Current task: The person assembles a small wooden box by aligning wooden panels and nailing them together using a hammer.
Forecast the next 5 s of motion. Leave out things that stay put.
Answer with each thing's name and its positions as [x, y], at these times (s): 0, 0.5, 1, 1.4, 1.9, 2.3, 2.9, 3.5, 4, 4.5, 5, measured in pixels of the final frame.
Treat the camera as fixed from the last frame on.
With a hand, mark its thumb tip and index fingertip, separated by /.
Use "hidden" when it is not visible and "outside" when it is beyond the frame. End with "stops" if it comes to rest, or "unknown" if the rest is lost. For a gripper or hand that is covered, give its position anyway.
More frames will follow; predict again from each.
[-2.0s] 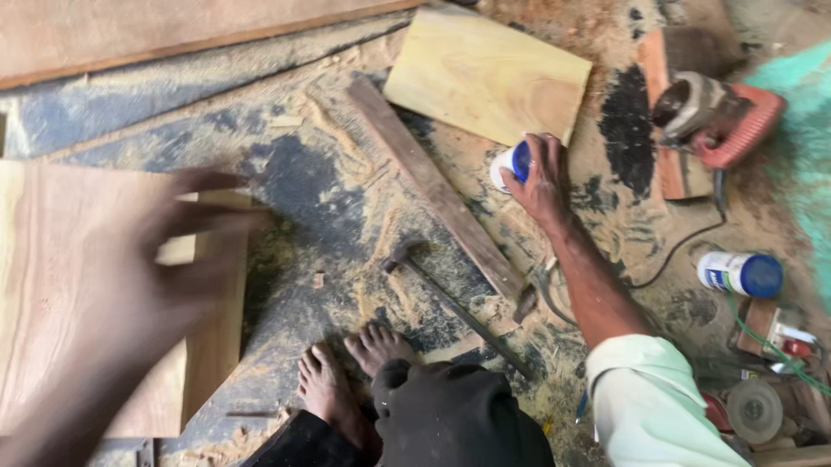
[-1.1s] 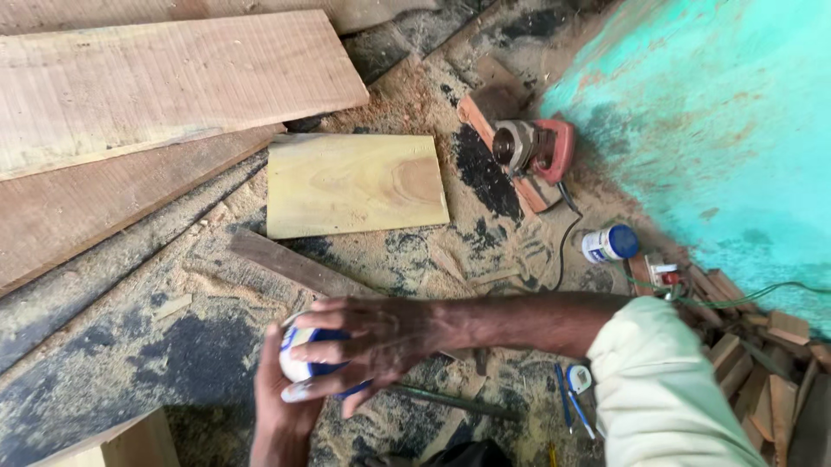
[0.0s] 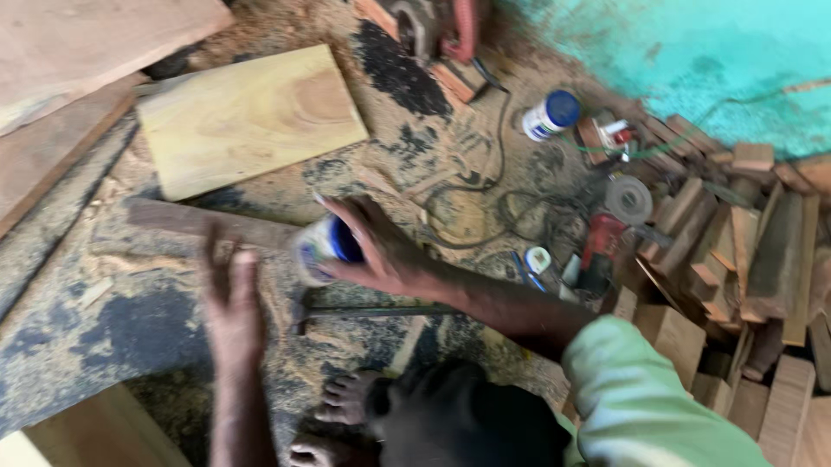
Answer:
white glue jar with blue lid: [327, 248] [560, 198] [548, 185] hidden hidden hidden hidden hidden hidden hidden hidden
wooden box of panels: [91, 435] [91, 435] [91, 435] [91, 435] [91, 435] outside outside outside outside outside outside
left hand: [238, 253]/[200, 221] [297, 443]/[258, 442] [308, 434]/[277, 429] outside outside outside outside outside outside outside outside
right hand: [333, 268]/[329, 205] [550, 191]/[579, 160] [549, 152]/[597, 122] [336, 122]/[333, 47] outside [23, 429]/[51, 350] [136, 436]/[136, 390] [144, 426]/[120, 405] [143, 418]/[119, 400] [116, 451]/[104, 409] outside

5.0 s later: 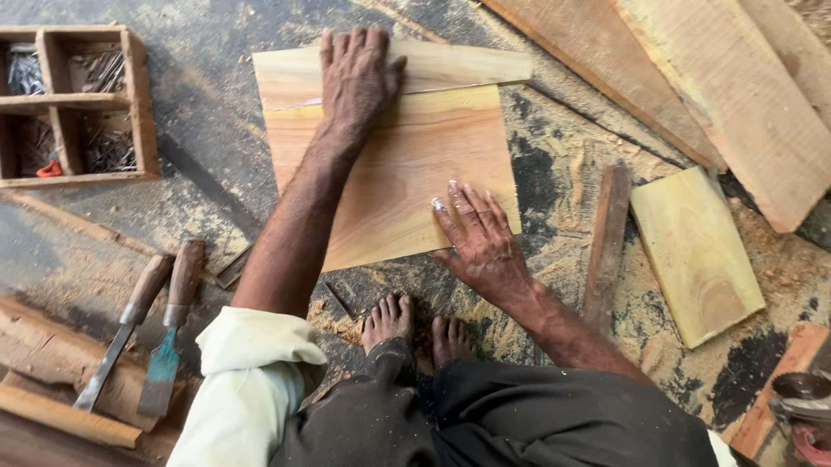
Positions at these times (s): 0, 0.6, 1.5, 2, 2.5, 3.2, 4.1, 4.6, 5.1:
wooden box of panels: [392, 175] [392, 175] [409, 168] [405, 171] [407, 172] [408, 164] [406, 172] [404, 176] [411, 179]
tapered wooden strip: [390, 70] [391, 73] [393, 101] hidden hidden [395, 72] [409, 79] [401, 89] [407, 91]
left hand: [402, 59]/[380, 37] [389, 66]/[374, 37] [301, 253]/[300, 237] [305, 247]/[304, 232] [305, 251]/[306, 234] [313, 242]/[306, 226] [301, 232]/[295, 210] [272, 219]/[270, 219] [281, 218]/[278, 218]
right hand: [433, 252]/[436, 202] [437, 259]/[436, 208] [522, 189]/[522, 178] [527, 202]/[522, 190] [525, 203]/[520, 188] [524, 197]/[524, 179] [525, 228]/[513, 206] [510, 237]/[519, 213] [507, 246]/[522, 220]

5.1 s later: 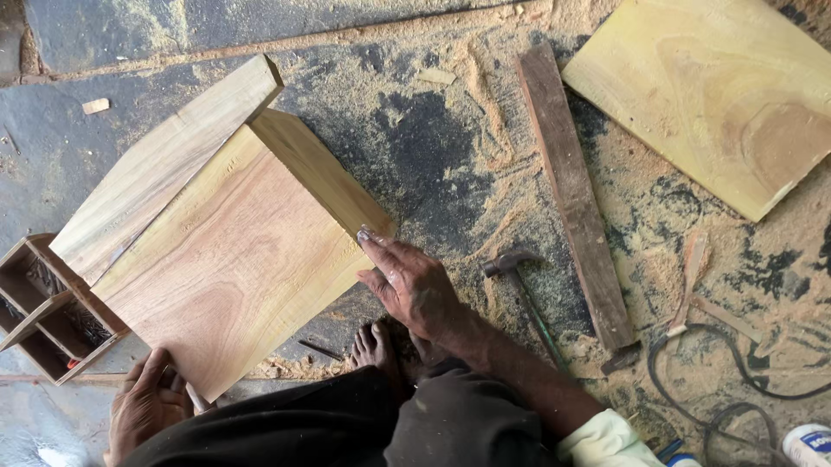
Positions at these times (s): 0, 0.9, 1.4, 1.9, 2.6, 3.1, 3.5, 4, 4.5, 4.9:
wooden box of panels: [239, 250] [235, 250] [230, 257] [218, 248] stops
tapered wooden strip: [166, 166] [162, 161] [154, 164] [193, 128] [193, 128] [193, 128] [193, 128] [159, 150] [89, 0] outside
small metal nail: hidden hidden hidden hidden hidden hidden hidden [33, 373] [226, 248] [226, 245]
left hand: [156, 354]/[162, 349] [156, 348]/[162, 346] [152, 351]/[156, 350] [129, 376]/[140, 371] [124, 320]/[132, 322] [112, 319]/[117, 318] [74, 338]/[67, 341] [45, 355]/[44, 355] [224, 255]/[221, 250] [227, 252]/[220, 246]
right hand: [359, 280]/[363, 239] [383, 269]/[372, 239] [385, 269]/[373, 239] [460, 222]/[449, 201] [508, 225]/[510, 207] [511, 244]/[516, 226] [494, 200]/[492, 175] [291, 79]/[226, 34] outside outside

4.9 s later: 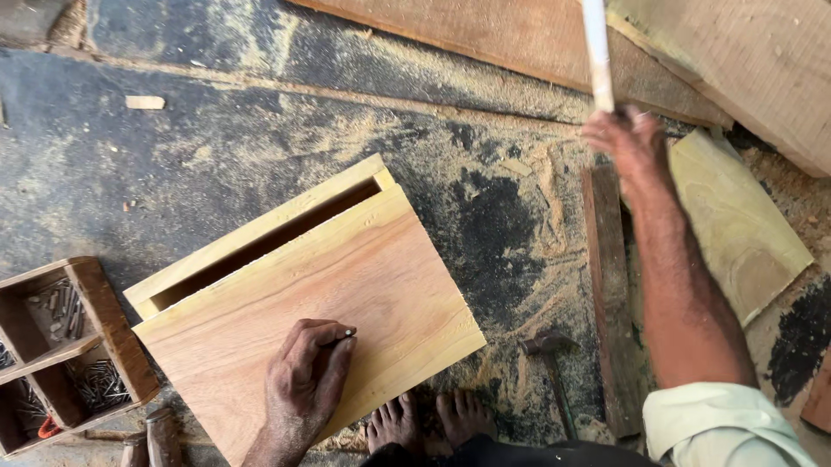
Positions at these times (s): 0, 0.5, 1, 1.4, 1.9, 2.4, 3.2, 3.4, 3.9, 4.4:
tapered wooden strip: [599, 54] [615, 65] [632, 117] stops
claw hammer: [554, 379] [554, 379] [554, 379] [564, 411] [569, 392] [571, 367] [453, 309] [442, 291] [470, 323] [519, 308]
small metal nail: [348, 333] [350, 329] [353, 319] [397, 290] [404, 275] [384, 262] [383, 261] [384, 264] [385, 258] [379, 272]
left hand: [347, 342]/[342, 334] [349, 336]/[343, 329] [351, 328]/[352, 318] [389, 300]/[395, 284] [391, 285]/[397, 273] [385, 263]/[383, 248] [380, 267]/[380, 252] [381, 266]/[379, 253] [378, 263]/[378, 248] [337, 246]/[337, 232]
right hand: [601, 110]/[603, 102] [599, 115]/[649, 84] [602, 222]/[618, 227] [563, 453]/[585, 431] [565, 429]/[567, 414] [575, 412]/[595, 382] [500, 366]/[490, 348] [488, 350]/[472, 324] [514, 390]/[514, 378] [531, 378]/[543, 345]

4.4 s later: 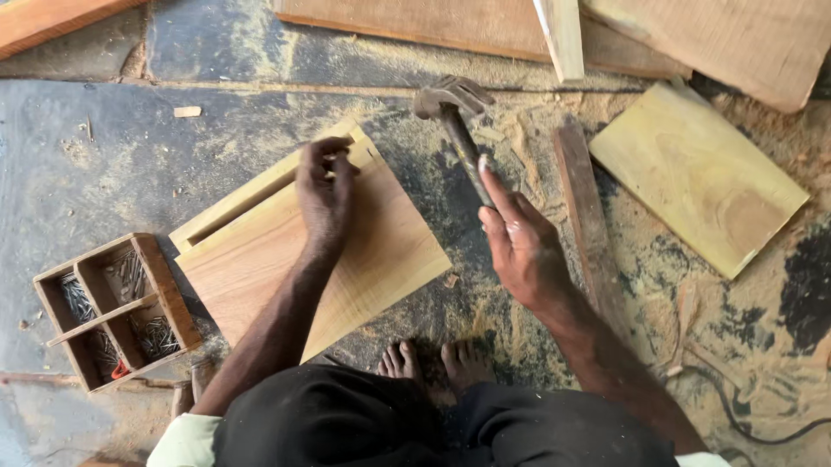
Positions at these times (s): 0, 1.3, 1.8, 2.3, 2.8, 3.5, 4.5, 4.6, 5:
claw hammer: [467, 149] [465, 173] [481, 157] [446, 185] [570, 178] [558, 211] [525, 236] [503, 243] [521, 241]
left hand: [342, 151]/[342, 142] [383, 200]/[373, 187] [355, 186]/[350, 183] [360, 182]/[353, 178] [350, 191]/[345, 185] [400, 245]/[389, 200] [403, 253]/[386, 192] stops
right hand: [486, 216]/[487, 173] [461, 229]/[455, 188] [505, 249]/[509, 218] [473, 234]/[455, 202] [528, 235]/[536, 192] [525, 265]/[534, 225] [501, 288]/[503, 248] [494, 293]/[492, 256] [504, 289]/[505, 250]

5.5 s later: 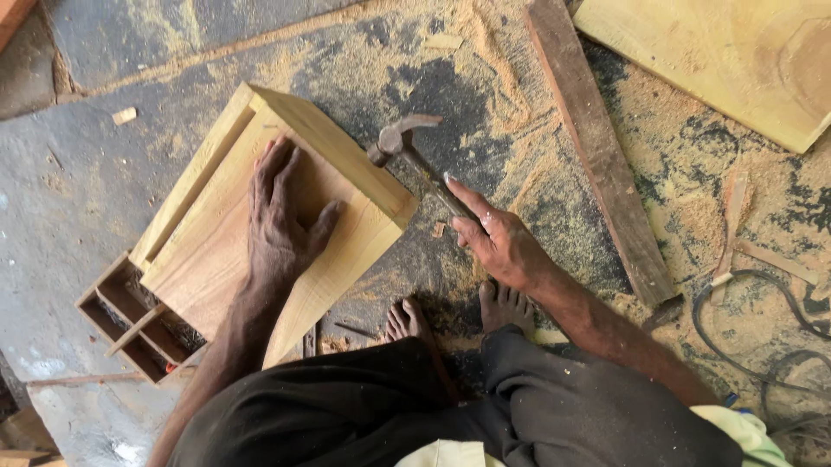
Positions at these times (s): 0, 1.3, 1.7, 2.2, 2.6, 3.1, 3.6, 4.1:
wooden box of panels: [271, 227] [271, 227] [271, 227] [271, 227] [271, 227] [271, 227] [271, 227] [268, 182]
claw hammer: [427, 173] [312, 140] [313, 138] [291, 133] [274, 122] [260, 97] [351, 52] [456, 84]
left hand: [338, 207]/[292, 147] [344, 214]/[300, 172] [345, 215]/[300, 169] [336, 216]/[286, 173] [332, 215]/[290, 178] [334, 204]/[289, 166] [337, 208]/[295, 173] [223, 255]/[209, 248]
right hand: [460, 225]/[453, 182] [387, 179]/[339, 152] [382, 180]/[340, 156] [364, 173]/[320, 142] [359, 157]/[312, 129] [356, 147]/[307, 119] [417, 114]/[385, 65] [472, 113]/[458, 69]

